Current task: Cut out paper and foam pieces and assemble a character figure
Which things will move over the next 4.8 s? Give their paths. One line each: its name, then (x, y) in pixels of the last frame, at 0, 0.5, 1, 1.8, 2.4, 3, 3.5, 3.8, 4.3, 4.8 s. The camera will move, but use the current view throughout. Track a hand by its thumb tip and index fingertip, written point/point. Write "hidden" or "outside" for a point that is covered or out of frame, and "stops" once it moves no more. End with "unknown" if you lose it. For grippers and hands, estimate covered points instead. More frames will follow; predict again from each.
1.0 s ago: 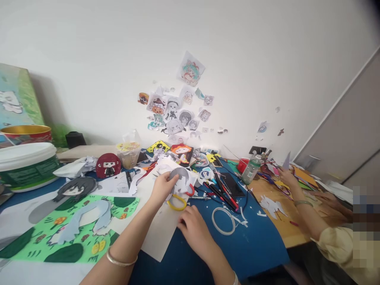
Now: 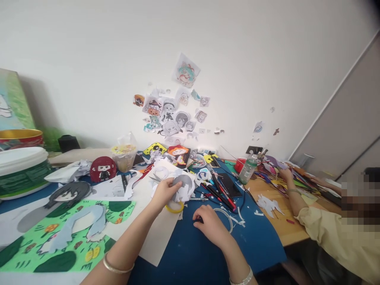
gray hair-shaped cutout: (184, 188) (190, 203) (201, 211) (178, 214) stops
white oval cutout: (156, 192) (156, 192) (156, 192) hidden hidden (158, 180) (154, 185) (152, 187) (143, 221) (143, 221)
left hand: (183, 182)/(176, 190) (190, 197)/(184, 203) (197, 206)/(194, 204) (172, 203)/(173, 191) (146, 196)/(158, 184) (148, 171)/(156, 179) (156, 183)/(153, 176) (129, 173)/(125, 171) (138, 181)/(132, 183) (165, 195)/(155, 201)
right hand: (197, 223)/(194, 224) (211, 214)/(207, 216) (213, 217)/(209, 219) (195, 203)/(192, 203) (169, 183)/(165, 181) (169, 178)/(167, 179) (163, 184)/(162, 179) (161, 189)/(158, 186) (180, 205)/(179, 205) unknown

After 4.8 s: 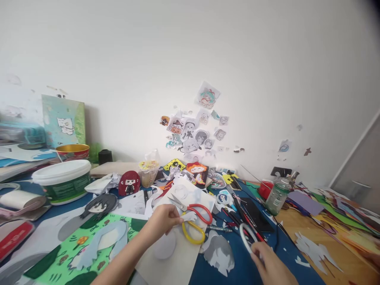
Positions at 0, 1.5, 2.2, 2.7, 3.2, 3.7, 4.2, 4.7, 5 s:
thin white tape roll: hidden (173, 214) (170, 208) (172, 205) (173, 204) (174, 210) (178, 203) (178, 200) (176, 200)
left hand: (187, 218)/(177, 223) (170, 206)/(175, 196) (174, 201)/(175, 205) (175, 204)/(175, 205) (177, 203)/(177, 207) (181, 203)/(180, 209) (182, 205)/(181, 219) (184, 210)/(187, 212) (182, 207)/(186, 205)

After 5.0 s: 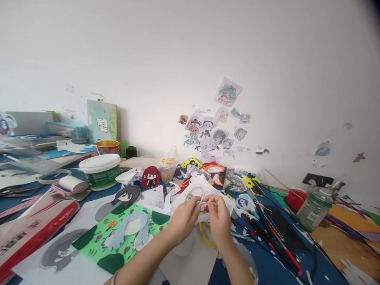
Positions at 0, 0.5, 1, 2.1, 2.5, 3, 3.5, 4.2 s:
thin white tape roll: (195, 198) (195, 197) (197, 196) (178, 195) stops
white oval cutout: (184, 245) (184, 245) (184, 245) (184, 232) (189, 224) (204, 213) (205, 206) (207, 209)
left hand: (200, 206)/(203, 204) (195, 203)/(199, 202) (191, 197)/(195, 197) (184, 212)/(184, 211) (176, 240)/(188, 230) (197, 217)/(200, 213) (196, 204)/(200, 197) (200, 210)/(205, 197)
right hand: (210, 200)/(206, 204) (212, 196)/(217, 193) (207, 202)/(213, 196) (189, 222)/(190, 210) (195, 209)/(197, 203) (212, 197)/(213, 191) (211, 199)/(213, 191) (208, 200)/(212, 192)

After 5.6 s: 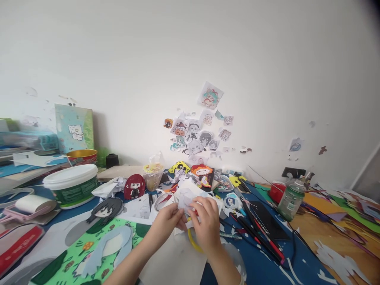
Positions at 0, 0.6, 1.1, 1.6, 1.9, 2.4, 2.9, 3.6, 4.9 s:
left hand: (189, 208)/(180, 216) (185, 212)/(184, 223) (185, 212)/(185, 224) (182, 215)/(185, 224) (181, 217)/(184, 225) (183, 211)/(184, 222) (183, 214)/(183, 225) (185, 213)/(184, 222) (185, 214)/(186, 225)
right hand: (193, 208)/(189, 206) (191, 208)/(187, 214) (194, 208)/(188, 212) (191, 210)/(188, 215) (191, 211)/(187, 218) (189, 209)/(187, 214) (192, 211)/(189, 216) (191, 212)/(188, 215) (192, 212)/(187, 219)

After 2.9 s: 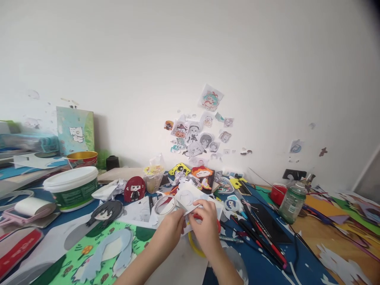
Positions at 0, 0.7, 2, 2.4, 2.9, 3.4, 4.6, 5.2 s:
left hand: (184, 216)/(184, 228) (186, 215)/(185, 225) (186, 217)/(187, 228) (184, 218)/(186, 227) (184, 217)/(185, 228) (184, 217)/(186, 227) (192, 222)/(190, 226) (187, 213)/(185, 220)
right hand: (193, 213)/(190, 218) (192, 215)/(189, 218) (193, 215)/(188, 222) (192, 215)/(186, 222) (191, 215)/(187, 223) (194, 215)/(189, 220) (195, 212)/(192, 202) (191, 211)/(187, 213)

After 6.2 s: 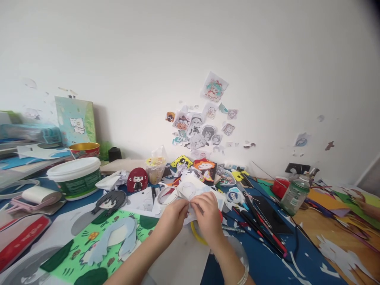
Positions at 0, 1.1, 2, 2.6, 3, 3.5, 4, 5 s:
white oval cutout: (191, 207) (193, 201) (192, 207) (187, 194) (191, 194) (192, 196) stops
left hand: (187, 207)/(190, 214) (189, 204)/(185, 213) (191, 212)/(184, 218) (193, 202)/(187, 207) (192, 205)/(190, 212) (189, 207)/(188, 214) (187, 208)/(185, 217) (189, 207)/(184, 214)
right hand: (195, 201)/(190, 206) (198, 202)/(192, 193) (198, 201)/(191, 194) (194, 202)/(188, 204) (195, 205)/(190, 209) (196, 207)/(191, 210) (195, 209)/(190, 211) (194, 208)/(188, 211)

